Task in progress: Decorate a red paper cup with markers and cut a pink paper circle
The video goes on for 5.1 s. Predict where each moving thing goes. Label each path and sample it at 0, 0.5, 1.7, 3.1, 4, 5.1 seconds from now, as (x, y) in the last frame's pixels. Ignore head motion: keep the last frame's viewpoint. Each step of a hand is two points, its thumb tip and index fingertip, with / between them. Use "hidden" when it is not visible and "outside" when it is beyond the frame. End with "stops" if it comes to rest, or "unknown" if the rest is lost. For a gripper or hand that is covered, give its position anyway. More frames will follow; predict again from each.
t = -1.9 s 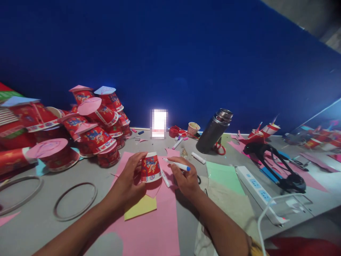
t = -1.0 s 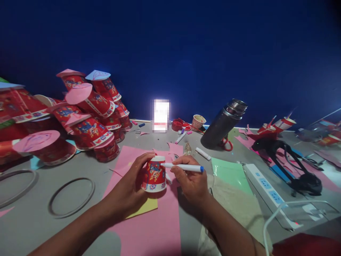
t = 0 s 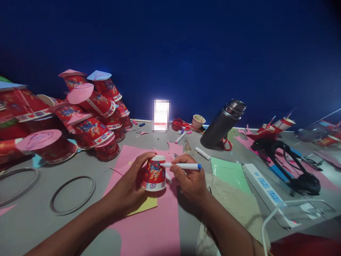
red patterned paper cup: (155, 174) (155, 174) (155, 174) (156, 176) (156, 178) (156, 181)
left hand: (158, 184)/(157, 156) (158, 186)/(157, 156) (159, 186)/(157, 157) (161, 189)/(156, 161) (160, 190)/(158, 162) (156, 193)/(159, 164)
right hand: (171, 165)/(170, 166) (172, 165)/(171, 165) (173, 165)/(172, 167) (175, 163)/(175, 164) (173, 165)/(172, 166) (169, 170)/(168, 173)

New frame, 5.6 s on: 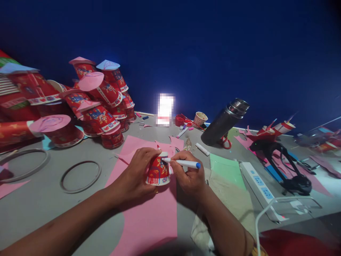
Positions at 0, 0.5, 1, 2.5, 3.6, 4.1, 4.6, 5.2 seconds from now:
red patterned paper cup: (158, 170) (158, 169) (159, 165) (156, 152) (148, 145) (147, 144) (139, 137) (143, 143)
white marker with blue end: (181, 162) (182, 163) (190, 158) (178, 158) stops
white marker with red tip: hidden hidden hidden (168, 161) (168, 161) (168, 161) (168, 161) (177, 151)
left hand: (156, 180)/(162, 154) (159, 179)/(163, 154) (155, 177)/(159, 150) (155, 165)/(147, 140) (151, 154)/(141, 135) (150, 154)/(138, 135) (142, 143)/(128, 128) (147, 149)/(134, 134)
right hand: (170, 161)/(169, 163) (172, 162)/(171, 165) (180, 155)/(180, 159) (173, 160)/(169, 152) (194, 151)/(186, 148) (187, 127)/(186, 126) (195, 150)/(194, 152) (175, 149)/(172, 149)

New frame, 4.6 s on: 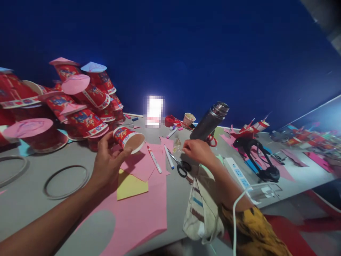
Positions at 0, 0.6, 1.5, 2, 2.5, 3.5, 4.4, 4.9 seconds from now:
red patterned paper cup: (128, 139) (133, 145) (145, 147) (145, 150) (145, 150) (145, 150) (143, 147) (142, 146)
white marker with red tip: (155, 159) (163, 151) (179, 105) (172, 108) (175, 107) (175, 105) (175, 94) (159, 113)
left hand: (132, 145)/(117, 131) (137, 151)/(123, 136) (153, 150)/(141, 139) (149, 152)/(140, 140) stops
right hand: (183, 149)/(183, 151) (165, 149)/(162, 149) (176, 112)/(175, 113) (173, 115)/(171, 116) (174, 114)/(174, 115) (176, 112)/(177, 113) (176, 106)/(178, 110) (165, 106)/(166, 114)

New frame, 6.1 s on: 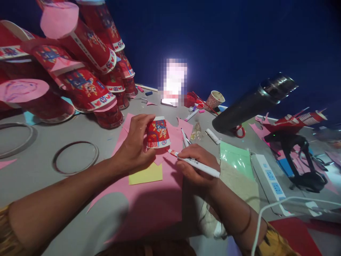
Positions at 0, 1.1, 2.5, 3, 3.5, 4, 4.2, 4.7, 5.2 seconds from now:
white marker with red tip: (194, 164) (186, 168) (186, 167) (186, 166) (198, 159) (194, 161) (193, 162) (194, 160) (193, 159)
left hand: (150, 148)/(158, 118) (154, 147)/(160, 121) (155, 147)/(161, 121) (154, 147)/(161, 121) (159, 145)/(157, 119) (160, 144)/(155, 118) (161, 145)/(155, 118) (162, 145)/(155, 118) (159, 144)/(155, 119)
right hand: (177, 160)/(175, 160) (173, 163)/(168, 163) (172, 161)/(169, 162) (172, 161)/(169, 162) (186, 154)/(184, 155) (181, 155)/(179, 158) stops

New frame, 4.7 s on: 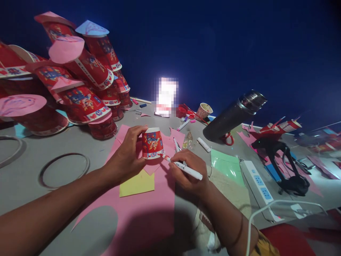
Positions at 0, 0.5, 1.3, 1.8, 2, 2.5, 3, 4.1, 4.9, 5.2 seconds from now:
white marker with red tip: (184, 168) (183, 167) (187, 165) (184, 160) (183, 160) (179, 162) (187, 169) (181, 171) stops
left hand: (155, 154)/(149, 128) (152, 154)/(148, 129) (153, 154)/(147, 129) (162, 159)/(149, 130) (161, 162)/(150, 131) (158, 162)/(155, 131) (156, 156)/(148, 125) stops
right hand: (172, 163)/(169, 165) (172, 163)/(169, 165) (175, 161)/(172, 161) (174, 156)/(173, 153) (174, 157)/(173, 155) (171, 160)/(169, 156) (176, 164)/(172, 164) (169, 167)/(166, 169) stops

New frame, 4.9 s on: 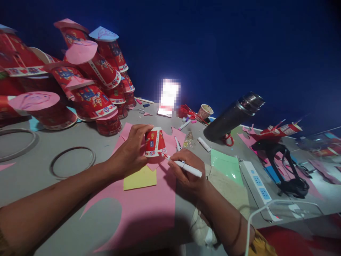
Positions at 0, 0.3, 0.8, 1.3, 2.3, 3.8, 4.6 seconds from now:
white marker with red tip: (183, 165) (182, 165) (183, 164) (181, 167) (187, 168) (184, 166) (191, 159)
right hand: (170, 162)/(169, 164) (170, 162)/(168, 164) (170, 161)/(169, 164) (168, 162)/(167, 165) (174, 163)/(172, 164) (173, 163)/(170, 166) (181, 155)/(176, 153)

